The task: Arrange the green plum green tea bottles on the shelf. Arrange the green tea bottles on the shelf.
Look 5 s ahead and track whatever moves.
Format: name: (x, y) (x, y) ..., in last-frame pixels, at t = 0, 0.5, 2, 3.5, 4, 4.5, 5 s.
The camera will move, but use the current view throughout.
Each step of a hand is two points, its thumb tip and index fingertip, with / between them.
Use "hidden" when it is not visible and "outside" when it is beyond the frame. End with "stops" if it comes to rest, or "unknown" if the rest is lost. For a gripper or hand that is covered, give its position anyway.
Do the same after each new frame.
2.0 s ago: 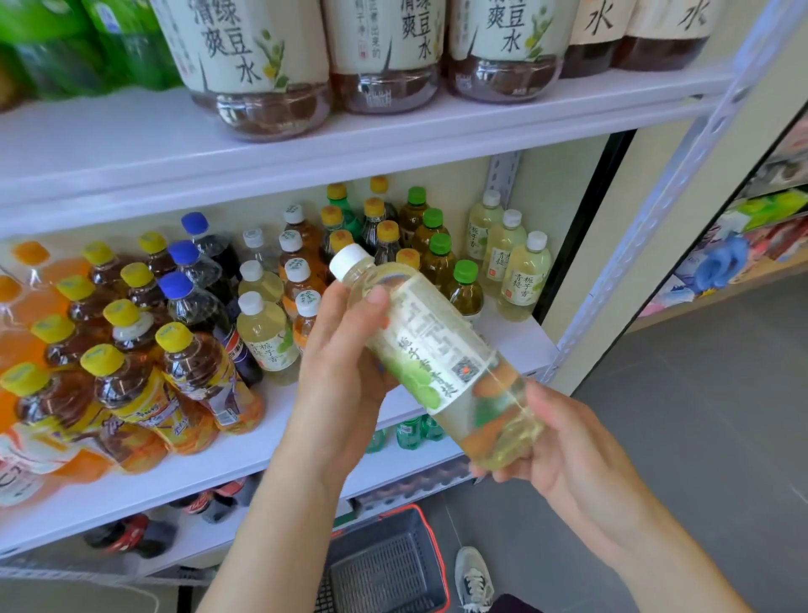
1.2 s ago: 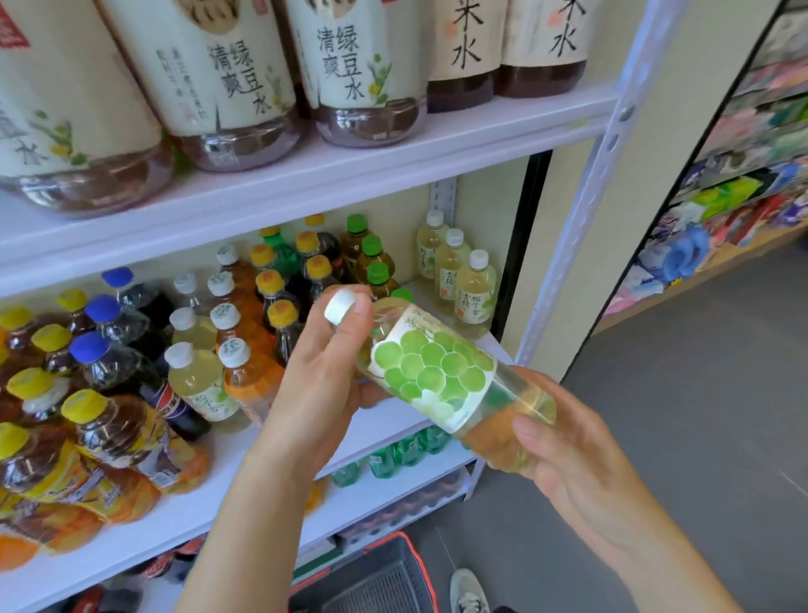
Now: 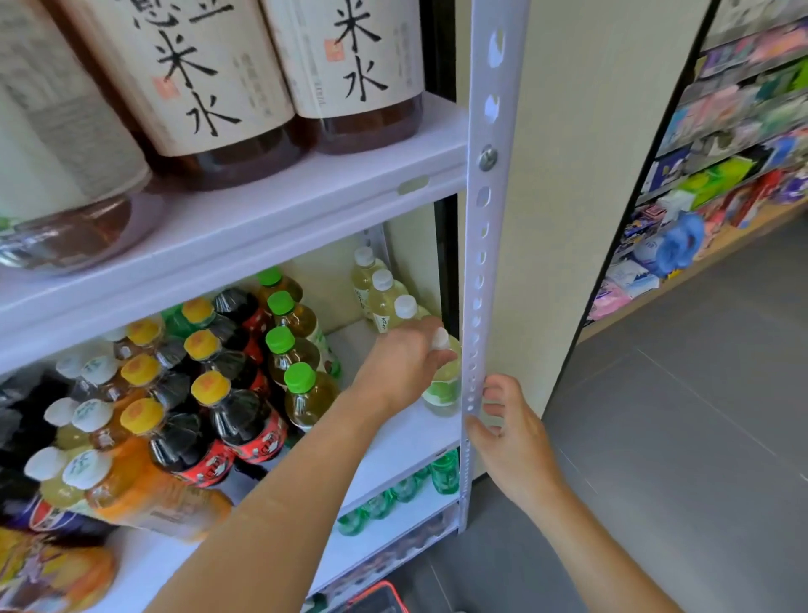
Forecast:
green-capped green tea bottle: (316, 404) (316, 404) (315, 464) (300, 499) (296, 504) (314, 451) (338, 419)
left hand: (450, 350)/(434, 346) (443, 348)/(436, 331) (266, 374)/(279, 372) (316, 445)/(254, 377) (253, 398)/(304, 372) (284, 343)/(301, 355) (311, 376)/(285, 340)
right hand: (465, 419)/(476, 390) (471, 429)/(477, 398) (321, 515)/(347, 446) (321, 496)/(311, 477) (315, 528)/(274, 519) (317, 581)/(347, 431) (445, 424)/(356, 443)

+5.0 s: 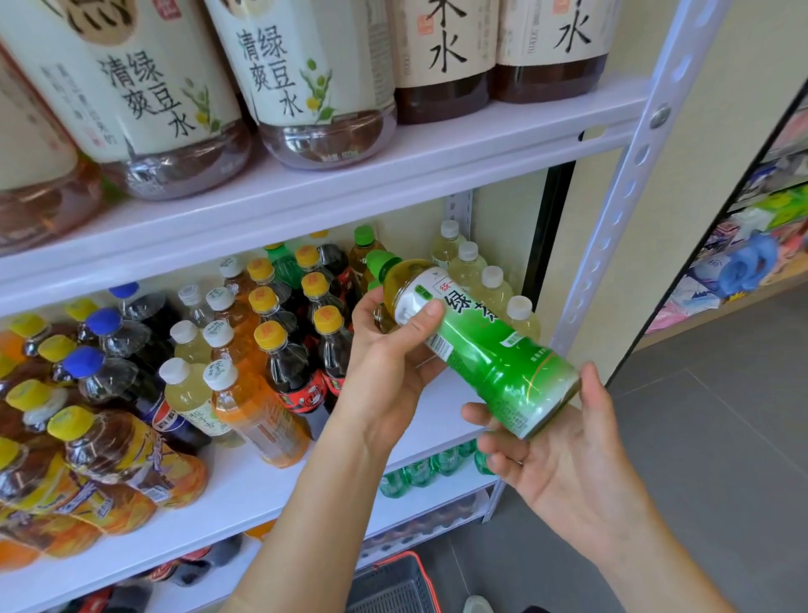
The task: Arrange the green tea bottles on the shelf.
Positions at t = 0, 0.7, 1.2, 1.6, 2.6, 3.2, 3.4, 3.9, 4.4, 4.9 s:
green-capped green tea bottle: (473, 344) (481, 338) (479, 348) (450, 288) (434, 267) (421, 249) stops
green-capped green tea bottle: (396, 346) (396, 346) (396, 346) (396, 346) (396, 346) (396, 343) (412, 350) (461, 366) (459, 376) (447, 361)
left hand: (440, 309)/(401, 284) (416, 266)/(412, 260) (435, 258)/(436, 255) (453, 239)/(433, 231) (414, 229)/(424, 220) (382, 313)/(394, 287) (432, 308)/(419, 295) (426, 262)/(444, 274) (454, 309)/(463, 318) (444, 300)/(427, 292)
right hand: (583, 353)/(481, 369) (544, 372)/(493, 405) (523, 381)/(484, 427) (488, 357)/(492, 314) (473, 322)/(488, 273) (455, 380)/(447, 343) (441, 394)/(454, 336) (485, 379)/(474, 346) (487, 357)/(444, 371) (479, 405)/(481, 343)

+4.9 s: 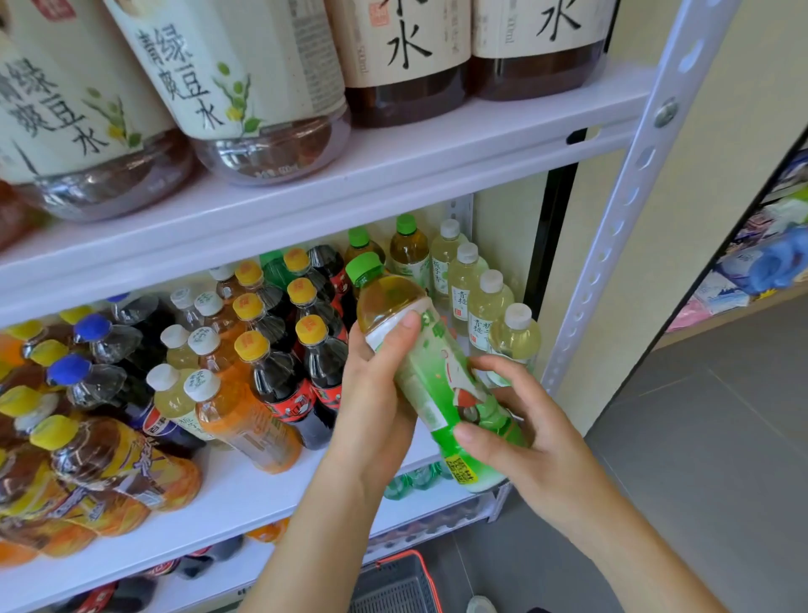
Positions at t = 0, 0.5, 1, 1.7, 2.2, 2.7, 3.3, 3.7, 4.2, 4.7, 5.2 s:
green-capped green tea bottle: (436, 375) (433, 367) (435, 368) (424, 381) (443, 382) (443, 378) (451, 354) (438, 296) (428, 287) stops
green-capped green tea bottle: (368, 277) (368, 277) (368, 277) (368, 277) (368, 277) (368, 277) (368, 277) (368, 277) (368, 277) (408, 328) (445, 435)
left hand: (425, 317)/(414, 303) (441, 318)/(411, 293) (364, 312)/(402, 319) (370, 359)/(368, 306) (407, 351)/(363, 295) (382, 305)/(386, 277) (438, 268)/(413, 280) (447, 252)/(423, 251) (407, 249)/(411, 235) (404, 316)/(406, 305) (359, 292)/(383, 318)
right hand: (457, 434)/(465, 362) (460, 437)/(472, 366) (497, 408)/(505, 366) (504, 412)/(476, 392) (508, 390)/(443, 427) (460, 468)/(478, 392) (469, 419)/(479, 356) (470, 362)/(490, 298) (474, 353)/(498, 297) (473, 385)/(474, 333) (489, 443)/(456, 440)

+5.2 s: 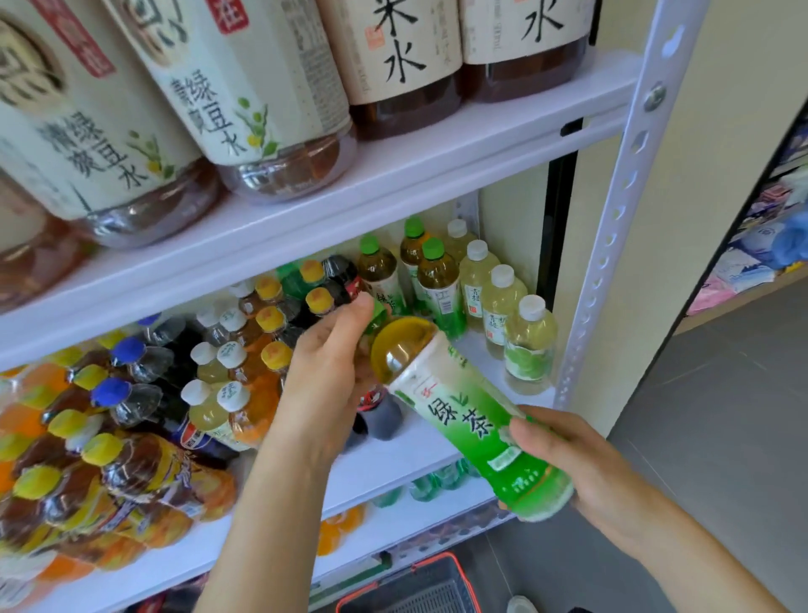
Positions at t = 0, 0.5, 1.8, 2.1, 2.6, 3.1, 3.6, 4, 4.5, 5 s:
green-capped green tea bottle: (465, 415) (336, 528) outside outside (206, 579) outside outside outside (361, 517) (449, 350)
left hand: (374, 295)/(398, 319) (367, 409)/(380, 369) (272, 461)/(346, 403) (265, 483)/(329, 402) (252, 495)/(326, 412) (296, 482)/(318, 415) (253, 518)/(314, 420) (183, 453)/(283, 408) (294, 405)/(324, 396) (453, 315)/(435, 319)
right hand: (511, 429)/(478, 431) (441, 462)/(400, 501) outside/(361, 602) outside/(327, 586) (455, 553)/(374, 546) outside/(365, 561) outside/(342, 579) outside/(367, 577) outside/(476, 484) (505, 393)/(502, 335)

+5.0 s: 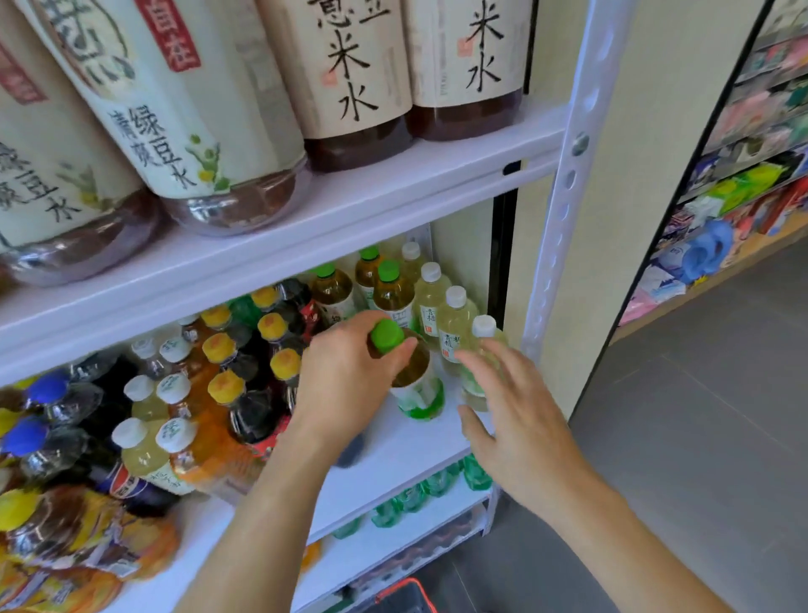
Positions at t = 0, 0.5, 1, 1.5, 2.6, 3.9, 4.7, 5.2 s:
green-capped green tea bottle: (409, 372) (417, 335) stops
green-capped green tea bottle: (336, 294) (336, 294) (356, 318) (361, 337) (433, 427) (421, 431) (394, 410) (432, 416)
left hand: (411, 337)/(393, 341) (418, 306)/(409, 299) (349, 290)/(339, 255) (358, 325)/(360, 313) (412, 382)/(403, 363) (364, 360)/(377, 351) (365, 362)/(350, 338) (398, 363)/(376, 332)
right hand: (463, 410)/(458, 354) (453, 387)/(462, 332) (468, 384)/(460, 344) (460, 424)/(451, 389) (457, 413)/(408, 468) (470, 493)/(449, 437) (453, 484)/(450, 422) (501, 426)/(451, 490)

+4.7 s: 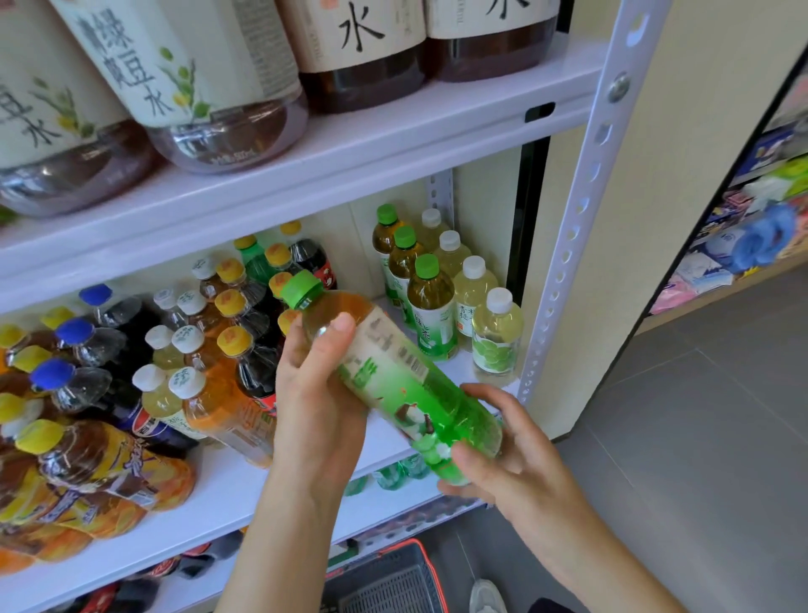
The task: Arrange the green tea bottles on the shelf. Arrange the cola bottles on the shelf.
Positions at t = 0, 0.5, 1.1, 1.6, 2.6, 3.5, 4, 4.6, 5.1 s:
green-capped green tea bottle: (394, 377) (432, 387) (429, 369) (427, 342) (449, 340) stops
yellow-capped cola bottle with red label: (294, 331) (294, 331) (294, 331) (294, 331) (294, 331) (302, 439) (191, 554) (179, 552) (323, 399)
left hand: (363, 325)/(354, 301) (394, 327)/(380, 296) (366, 304)/(374, 293) (433, 299)/(410, 294) (367, 309)/(371, 287) (243, 323)/(249, 334) (188, 487)/(304, 408) (147, 433)/(237, 368) (283, 307)/(307, 307)
right hand: (445, 455)/(450, 394) (503, 403)/(445, 461) (495, 396)/(459, 399) (478, 393)/(483, 347) (466, 349)/(476, 297) (362, 535)/(378, 432) outside/(257, 576) outside/(293, 539) (397, 492)/(416, 428)

